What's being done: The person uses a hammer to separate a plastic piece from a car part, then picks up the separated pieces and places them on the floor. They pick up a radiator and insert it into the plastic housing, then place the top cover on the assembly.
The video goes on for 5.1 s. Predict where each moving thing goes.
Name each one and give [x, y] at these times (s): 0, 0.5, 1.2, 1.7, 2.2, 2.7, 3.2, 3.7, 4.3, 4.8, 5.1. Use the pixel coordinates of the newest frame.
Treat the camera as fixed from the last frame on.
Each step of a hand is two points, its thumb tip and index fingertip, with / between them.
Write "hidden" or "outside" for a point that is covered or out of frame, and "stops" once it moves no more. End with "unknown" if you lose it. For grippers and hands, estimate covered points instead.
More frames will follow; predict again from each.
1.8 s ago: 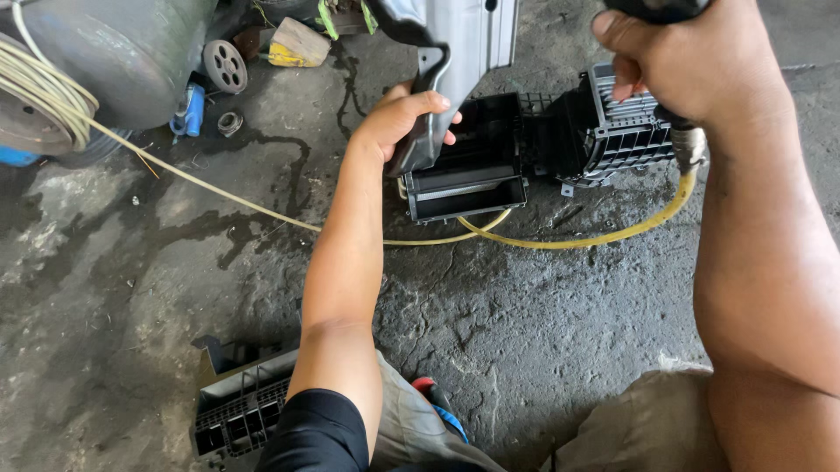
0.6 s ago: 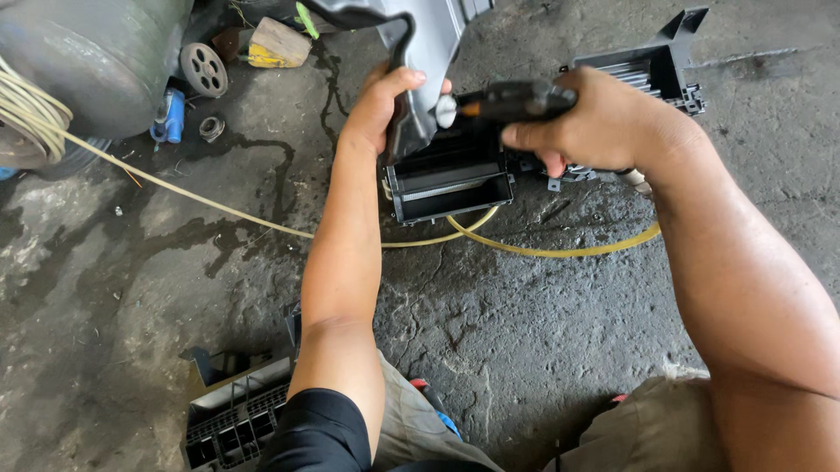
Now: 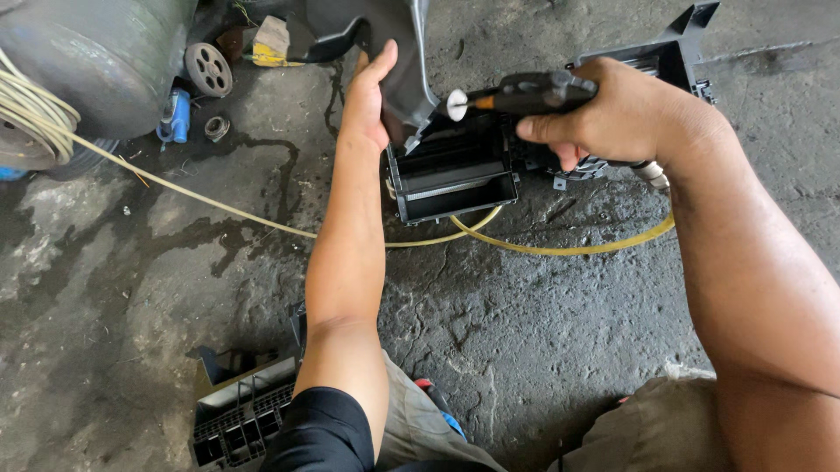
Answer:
black plastic air duct: [394, 46] [404, 60] [378, 58] [375, 59] [360, 60] [347, 62] [381, 66] [390, 65] [375, 62] [372, 61] [384, 62]
air blow gun with yellow hose: [541, 94] [577, 24] [526, 94] [503, 106] [491, 125] [500, 107] [541, 43] [591, 21] [547, 53] [535, 76] [516, 89]
left hand: [387, 46]/[392, 34] [390, 44]/[414, 49] [351, 32]/[385, 31] [342, 24]/[382, 28] [305, 23]/[362, 25] [325, 49]/[375, 66] [363, 52]/[406, 100] [362, 63]/[408, 94] [336, 57]/[389, 90] [352, 57]/[392, 97] [362, 55]/[404, 87]
right hand: [524, 134]/[562, 125] [537, 49]/[554, 41] [510, 135]/[542, 125] [490, 143]/[515, 141] [481, 161]/[513, 151] [484, 145]/[510, 148] [505, 78]/[534, 103] [537, 23]/[551, 32] [520, 87]/[543, 111] [515, 111]/[533, 121] [498, 132]/[508, 135]

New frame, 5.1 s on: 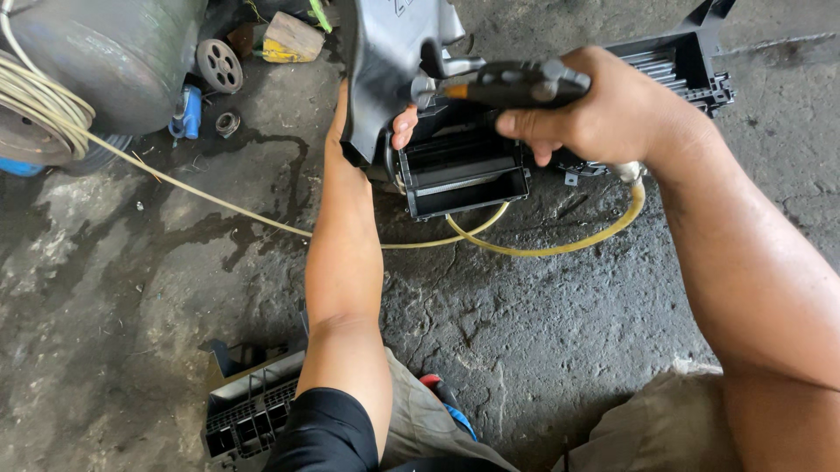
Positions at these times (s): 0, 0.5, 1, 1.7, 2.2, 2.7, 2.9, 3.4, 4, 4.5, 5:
black plastic air duct: [391, 59] [387, 60] [352, 47] [374, 33] [383, 55] [403, 42] [406, 33] [408, 44] [421, 48] [440, 49] [434, 45]
air blow gun with yellow hose: [525, 87] [500, 153] [496, 129] [601, 27] [603, 48] outside [652, 2] [660, 1] [605, 67] [550, 113] [569, 80]
left hand: [369, 52]/[412, 84] [367, 48]/[405, 87] [306, 32]/[373, 44] [395, 50]/[391, 43] [345, 78]/[384, 57] [404, 86]/[401, 79] [420, 82]/[387, 16] [417, 64]/[390, 3] [420, 72]/[401, 11] [428, 74]/[415, 18] [402, 45]/[417, 10]
right hand: [506, 131]/[516, 134] [492, 191]/[523, 185] [485, 160]/[511, 113] [571, 63]/[587, 25] [572, 100]/[605, 110] [613, 25]/[658, 24] [584, 43]/[606, 54] [601, 31]/[631, 28] [583, 125]/[606, 126] [534, 167]/[549, 142] [548, 126]/[569, 125]

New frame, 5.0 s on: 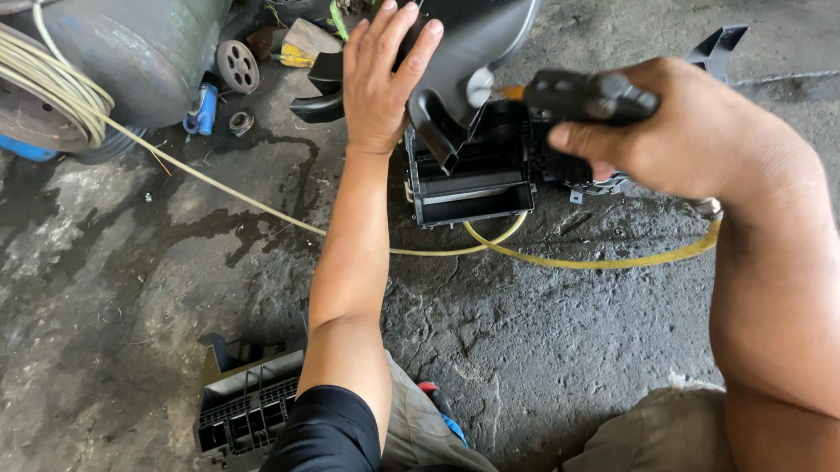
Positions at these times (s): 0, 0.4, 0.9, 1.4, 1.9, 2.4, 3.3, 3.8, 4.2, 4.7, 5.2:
black plastic air duct: [453, 59] [469, 63] [452, 58] [430, 69] [473, 96] [495, 108] [482, 130] [459, 153] [470, 0] stops
air blow gun with yellow hose: [588, 98] [681, 28] [630, 84] [615, 79] [555, 172] [687, 252] [704, 227] stops
left hand: [422, 57]/[439, 25] [435, 63]/[457, 36] [445, 70]/[428, 22] [429, 97]/[424, 97] [471, 75]/[469, 79] [497, 98]/[484, 112] [448, 179]/[434, 163] [491, 171]/[479, 152] [473, 161]/[451, 127] [442, 343]/[409, 298] [36, 12]/outside
right hand: [560, 142]/[580, 142] [637, 65]/[651, 79] [592, 134]/[606, 137] [577, 117]/[606, 129] [547, 202]/[565, 215] [671, 244]/[694, 244] [530, 148]/[540, 150] [526, 186]/[538, 179] [530, 172]/[533, 145] [508, 321]/[506, 266] outside

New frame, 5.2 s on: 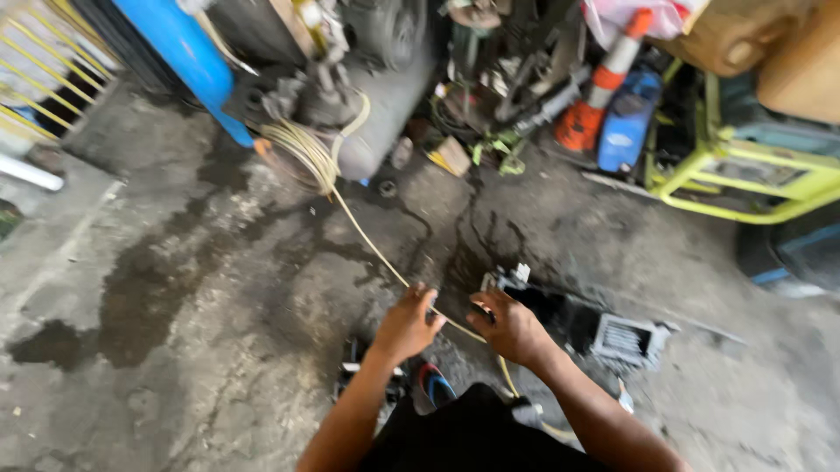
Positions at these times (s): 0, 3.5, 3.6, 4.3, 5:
right hand: [469, 319]/[473, 298] outside outside [397, 139]/[381, 151] [374, 249]/[370, 262]

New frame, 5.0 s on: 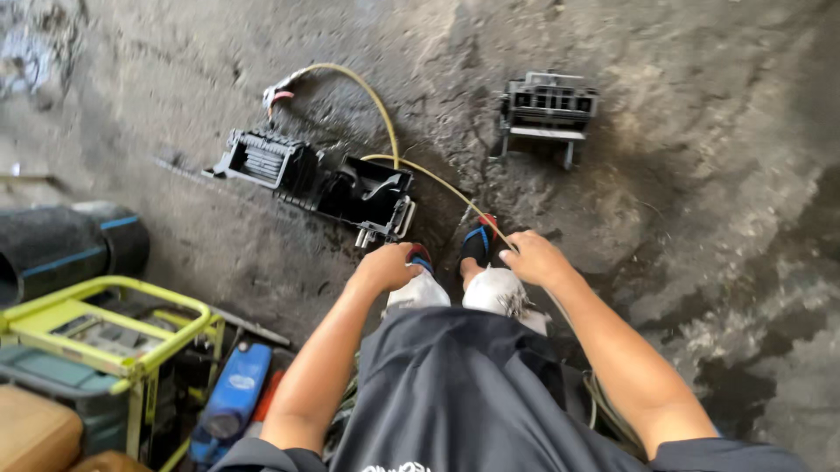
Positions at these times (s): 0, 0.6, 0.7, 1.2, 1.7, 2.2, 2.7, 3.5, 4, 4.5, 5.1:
black plastic air duct: [367, 194] [367, 194] [367, 194] [367, 194] [373, 198] [332, 203] [294, 213] outside outside outside outside
long black plastic HVAC housing: [319, 184] [319, 184] [319, 184] [319, 184] [311, 190] [302, 189] [274, 200] outside outside outside outside
small black plastic vent housing: [547, 115] [547, 115] [547, 115] [550, 115] [546, 135] [449, 136] [398, 62] outside outside outside outside
left hand: [420, 270]/[408, 252] [387, 203]/[369, 204] [392, 203]/[368, 205] [391, 224]/[366, 210] [355, 228]/[349, 232] [305, 228]/[304, 233] [259, 227]/[259, 229] outside outside outside outside
right hand: [504, 254]/[510, 237] [500, 148]/[521, 146] [499, 143]/[522, 147] [501, 147]/[513, 149] [516, 175]/[531, 179] [475, 146]/[480, 154] [410, 77]/[430, 81] outside outside outside outside

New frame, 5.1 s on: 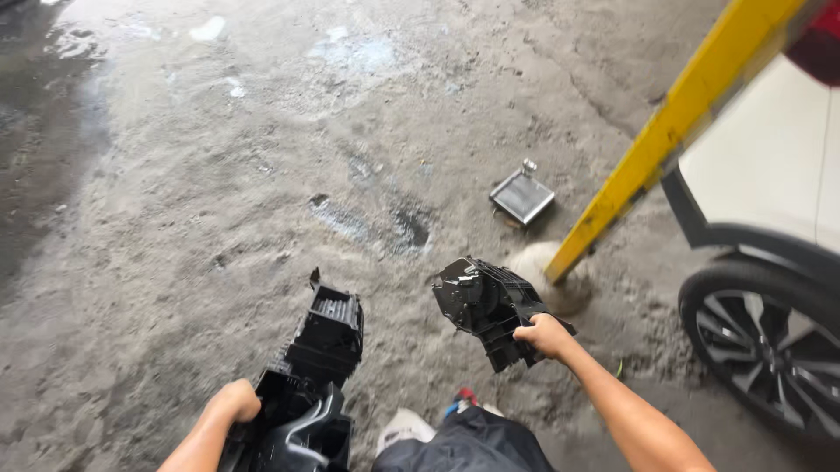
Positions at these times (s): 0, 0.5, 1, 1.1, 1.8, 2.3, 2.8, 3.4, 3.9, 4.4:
black plastic air duct: [308, 430] [347, 235] [383, 117] [396, 98] outside outside outside outside outside outside
long black plastic HVAC housing: [312, 383] [348, 215] [382, 101] [391, 85] outside outside outside outside outside outside
small black plastic vent housing: [492, 308] [499, 165] [521, 88] [530, 77] outside outside outside outside [688, 5] outside
left hand: [260, 398]/[251, 395] [317, 201]/[313, 203] [361, 84]/[357, 88] [369, 65]/[363, 72] outside outside outside outside outside outside
right hand: [514, 332]/[523, 336] [519, 186]/[529, 193] [537, 101]/[549, 104] [545, 91]/[557, 98] [604, 6]/[615, 18] outside outside outside [659, 4]/[676, 10] outside

